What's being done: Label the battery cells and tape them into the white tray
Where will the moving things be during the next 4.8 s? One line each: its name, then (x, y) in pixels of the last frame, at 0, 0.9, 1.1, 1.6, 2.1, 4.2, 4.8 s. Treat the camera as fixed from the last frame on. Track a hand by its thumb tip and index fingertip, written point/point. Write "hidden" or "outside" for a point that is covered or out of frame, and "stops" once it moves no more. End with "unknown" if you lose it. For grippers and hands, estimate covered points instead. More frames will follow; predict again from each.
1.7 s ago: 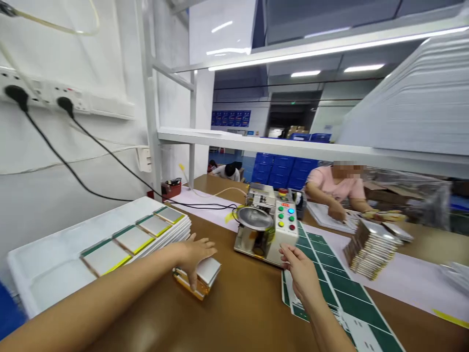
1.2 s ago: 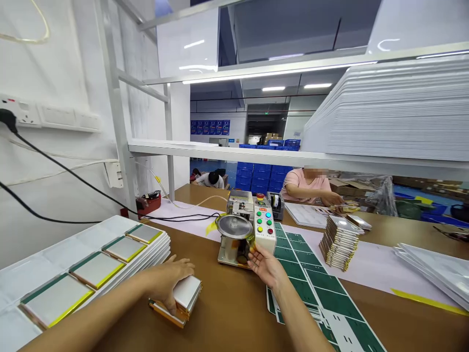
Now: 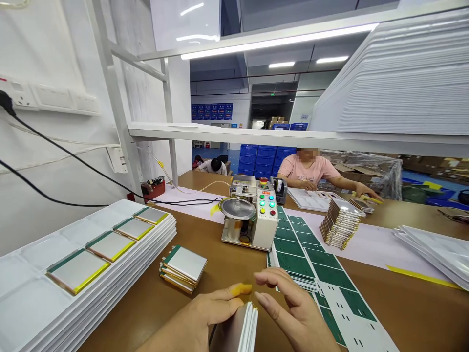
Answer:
silver battery cell: (239, 330) (218, 297) (220, 297) (223, 298) (221, 291) (19, 311) (19, 311)
yellow tape strip: (240, 289) (245, 298) (243, 291) (241, 295) (238, 280) hidden (38, 321)
left hand: outside/(252, 337) (212, 306)/(220, 273) (213, 308)/(222, 277) (211, 309)/(223, 279) (209, 302)/(221, 267) (108, 318)/(127, 256) (185, 278)/(191, 255)
right hand: (262, 292)/(255, 280) (252, 286)/(254, 297) (252, 286)/(252, 296) (249, 285)/(249, 295) (238, 296)/(251, 270) unknown

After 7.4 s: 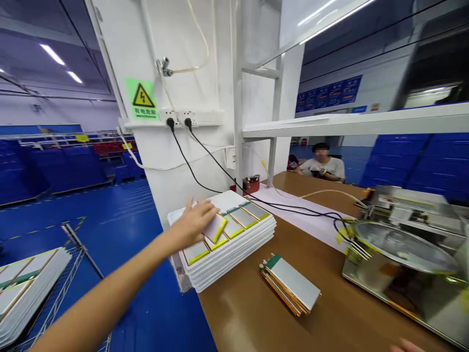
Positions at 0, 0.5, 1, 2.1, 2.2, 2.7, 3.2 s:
silver battery cell: (212, 226) (181, 221) stops
silver battery cell: (295, 281) (295, 281) (295, 281) (324, 303) (332, 313) (337, 318) (345, 325)
yellow tape strip: (220, 231) (184, 227) stops
yellow tape strip: hidden hidden hidden (398, 349) (384, 339) (378, 337) (378, 338)
left hand: (200, 230)/(220, 213) (173, 224)/(193, 218) (182, 218)/(194, 208) (315, 316)/(315, 289) (319, 321)/(322, 299) (322, 324)/(327, 299) (323, 326)/(338, 302)

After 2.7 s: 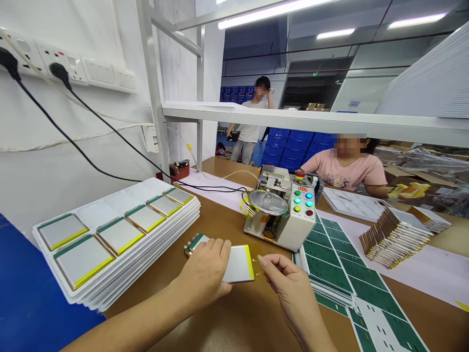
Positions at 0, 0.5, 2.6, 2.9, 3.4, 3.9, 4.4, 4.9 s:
silver battery cell: (233, 264) (237, 266) (96, 214) stops
silver battery cell: (198, 243) (198, 243) (198, 243) (198, 243) (215, 256) (236, 263) (250, 274) (258, 276)
yellow tape strip: (253, 264) (253, 264) hidden (103, 221) stops
yellow tape strip: hidden hidden hidden hidden (280, 215) (267, 268) (258, 265) (260, 265)
left hand: (224, 273)/(229, 253) (224, 275)/(233, 252) (121, 220)/(143, 205) (190, 279)/(214, 236) (202, 276)/(220, 242) (225, 267)/(233, 240) (229, 273)/(239, 247) (229, 274)/(241, 247)
right hand: (260, 257)/(259, 264) (255, 264)/(264, 253) unknown

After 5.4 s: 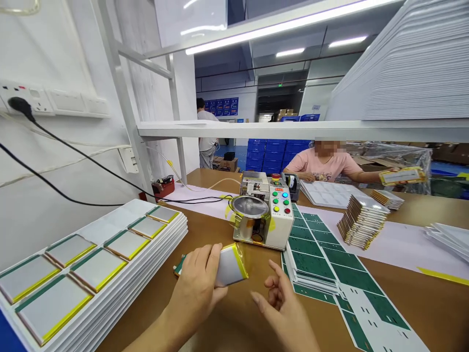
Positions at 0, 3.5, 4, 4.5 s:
silver battery cell: (226, 266) (100, 228) stops
silver battery cell: (181, 267) (201, 274) (224, 278) (254, 284)
yellow tape strip: (240, 261) (112, 234) stops
yellow tape strip: hidden (269, 221) (282, 241) (305, 278)
left hand: (216, 275)/(222, 246) (188, 304)/(205, 264) unknown
right hand: (255, 289)/(267, 262) (268, 214)/(269, 222) unknown

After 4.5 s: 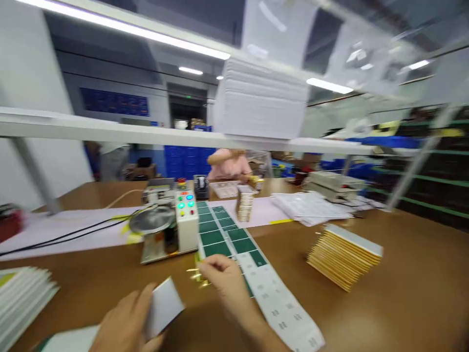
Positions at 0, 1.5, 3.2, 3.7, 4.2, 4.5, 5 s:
silver battery cell: (159, 309) (151, 308) outside outside outside stops
silver battery cell: (72, 341) (72, 341) (72, 341) (72, 341) (72, 341) outside (76, 345)
yellow tape strip: (198, 273) (172, 290) outside outside outside outside outside
yellow tape strip: hidden hidden hidden hidden hidden (166, 234) (129, 292)
left hand: (158, 324)/(159, 289) (138, 331)/(148, 284) outside outside outside outside/(109, 308) outside/(81, 323)
right hand: (199, 265)/(198, 269) (180, 298)/(198, 254) unknown

